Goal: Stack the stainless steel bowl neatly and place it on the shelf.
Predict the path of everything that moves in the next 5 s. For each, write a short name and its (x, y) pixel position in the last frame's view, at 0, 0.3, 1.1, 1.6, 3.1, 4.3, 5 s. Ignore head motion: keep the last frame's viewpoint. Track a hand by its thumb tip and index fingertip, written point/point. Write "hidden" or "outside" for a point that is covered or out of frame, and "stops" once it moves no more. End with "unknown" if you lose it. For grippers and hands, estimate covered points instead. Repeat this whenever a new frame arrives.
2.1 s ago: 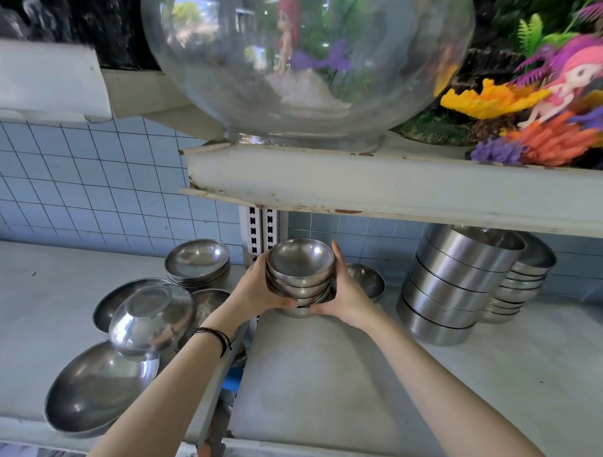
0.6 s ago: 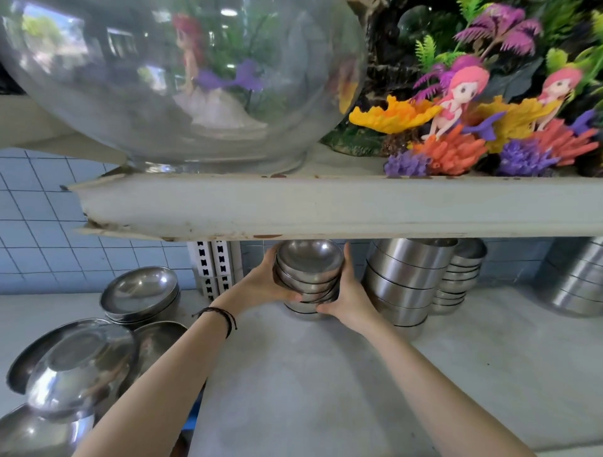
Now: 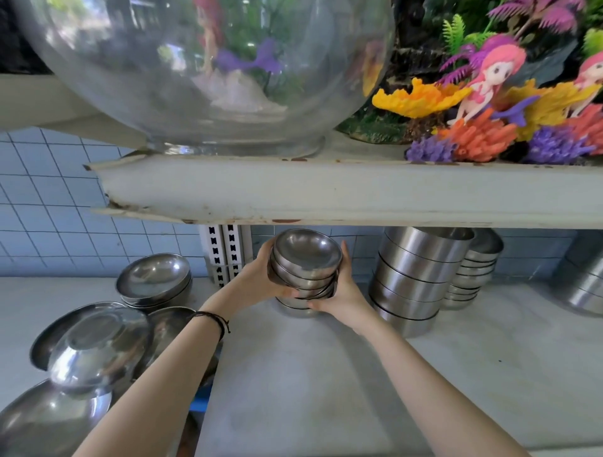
single steel bowl: (100, 349) (100, 349) (100, 349) (100, 349) (100, 349) (31, 323) (48, 338)
left hand: (302, 295)/(282, 237) (297, 298)/(272, 238) (289, 304)/(259, 242) (262, 435)/(262, 357) outside/(10, 343) outside (14, 415)/outside
right hand: (309, 306)/(344, 244) (305, 306)/(338, 241) (318, 320)/(346, 258) (320, 404)/(334, 332) (45, 438)/(109, 333) (50, 362)/(67, 305) (54, 395)/(79, 279)

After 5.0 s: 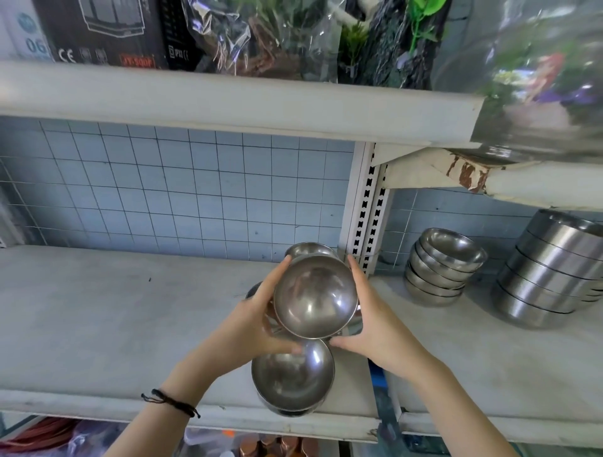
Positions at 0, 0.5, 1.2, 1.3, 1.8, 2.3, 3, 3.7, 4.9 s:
single steel bowl: (315, 296) (298, 330) (293, 358) (293, 359) (294, 360) (294, 360) (280, 274) (277, 285) (273, 278)
short stack of steel bowls: (293, 377) (293, 377) (293, 377) (293, 377) (293, 377) (292, 405) (279, 307) (277, 311) (274, 309)
shallow steel bowl: (258, 294) (258, 294) (258, 294) (258, 294) (258, 294) (258, 294) (258, 294) (258, 294) (272, 322)
left hand: (306, 350)/(293, 257) (285, 385)/(275, 283) (277, 409)/(268, 319) (279, 406)/(269, 319) (278, 408)/(262, 321) (285, 406)/(271, 325) (271, 313)/(254, 252) (269, 312)/(262, 268) (268, 321)/(254, 261)
right hand: (320, 340)/(349, 252) (312, 387)/(324, 283) (303, 406)/(313, 317) (304, 406)/(316, 317) (304, 410)/(325, 318) (296, 412)/(330, 320) (284, 312)/(309, 245) (276, 315)/(299, 260) (282, 323)/(290, 265)

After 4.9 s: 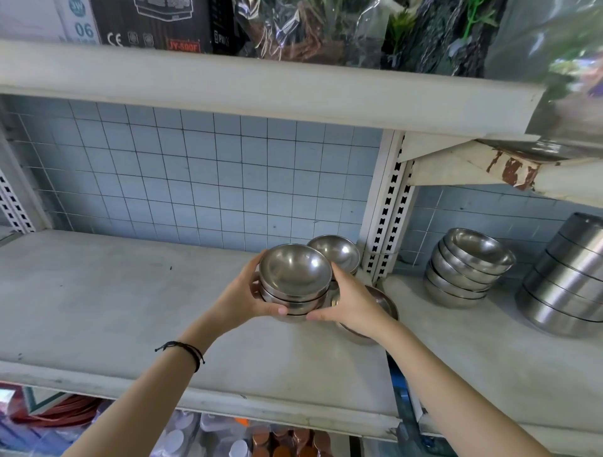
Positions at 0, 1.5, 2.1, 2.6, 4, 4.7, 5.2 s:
single steel bowl: (295, 271) (371, 286) (356, 226) (338, 223) (322, 225) stops
short stack of steel bowls: (295, 302) (365, 317) (351, 257) (336, 249) (320, 252) stops
shallow steel bowl: (294, 315) (390, 324) (389, 259) hidden hidden hidden hidden
shallow steel bowl: (373, 310) (385, 333) (383, 268) hidden hidden hidden hidden
left hand: (291, 314)/(276, 254) (362, 341)/(344, 270) (341, 281)/(330, 222) (335, 268)/(315, 219) (316, 270)/(293, 224) (333, 317)/(313, 289) (473, 333)/(430, 302)
right hand: (304, 317)/(312, 259) (378, 346)/(389, 280) (361, 280)/(374, 223) (345, 268)/(354, 224) (329, 269)/(345, 220) (396, 314)/(431, 310) (503, 348)/(529, 336)

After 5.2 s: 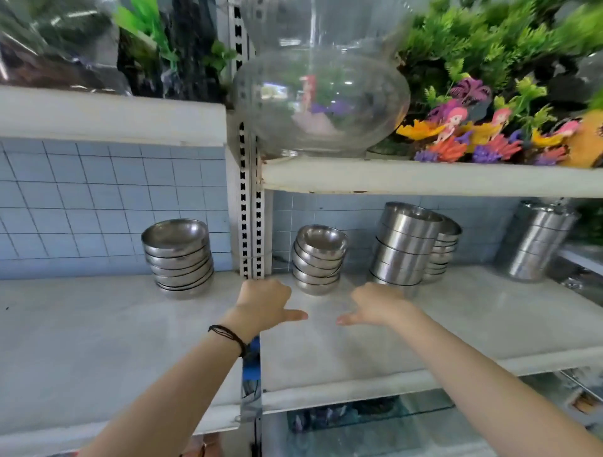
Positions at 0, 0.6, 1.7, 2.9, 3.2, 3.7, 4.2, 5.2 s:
stack of small steel bowls: (319, 255) (319, 255) (320, 255) (145, 290) (92, 292) (77, 269) (84, 259) (91, 264)
small steel bowl: hidden (320, 284) (323, 290) (141, 341) (87, 344) (75, 310) (82, 297) (88, 302)
left hand: (306, 312)/(280, 293) (314, 261)/(283, 243) (314, 251)/(289, 238) (118, 288)/(110, 270) (57, 292)/(59, 272) (42, 265)/(47, 251) (47, 252)/(49, 241) (60, 273)/(47, 267)
right hand: (334, 320)/(360, 306) (336, 268)/(358, 243) (326, 269)/(341, 239) (149, 308)/(178, 262) (96, 308)/(133, 261) (78, 282)/(113, 241) (85, 272)/(122, 237) (92, 284)/(139, 255)

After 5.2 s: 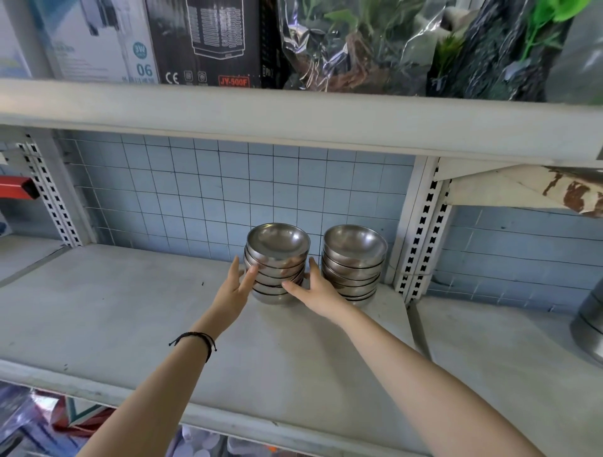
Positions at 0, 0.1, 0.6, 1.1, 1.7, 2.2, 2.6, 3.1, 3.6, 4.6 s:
left hand: (257, 265)/(240, 256) (256, 274)/(237, 262) (316, 342)/(283, 330) outside/(575, 396) outside outside outside outside outside outside
right hand: (282, 281)/(311, 256) (284, 287)/(308, 268) (353, 342)/(387, 337) outside outside outside outside outside outside outside

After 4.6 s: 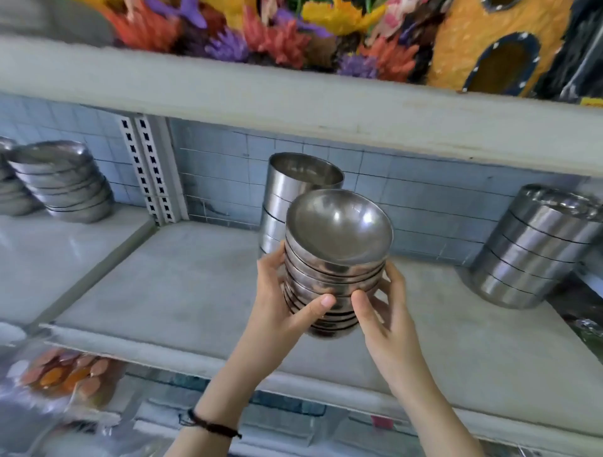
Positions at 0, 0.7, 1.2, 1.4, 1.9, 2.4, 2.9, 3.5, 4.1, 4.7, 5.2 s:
tall stack of rounded steel bowls: (334, 262) outside outside outside outside outside outside outside outside outside hidden
left hand: (335, 300)/(296, 252) outside outside outside outside outside outside outside outside (26, 288)/(69, 266) (202, 222)/(219, 213)
right hand: (356, 297)/(373, 256) outside outside outside outside outside outside outside outside (29, 305)/(96, 288) (231, 239)/(268, 232)

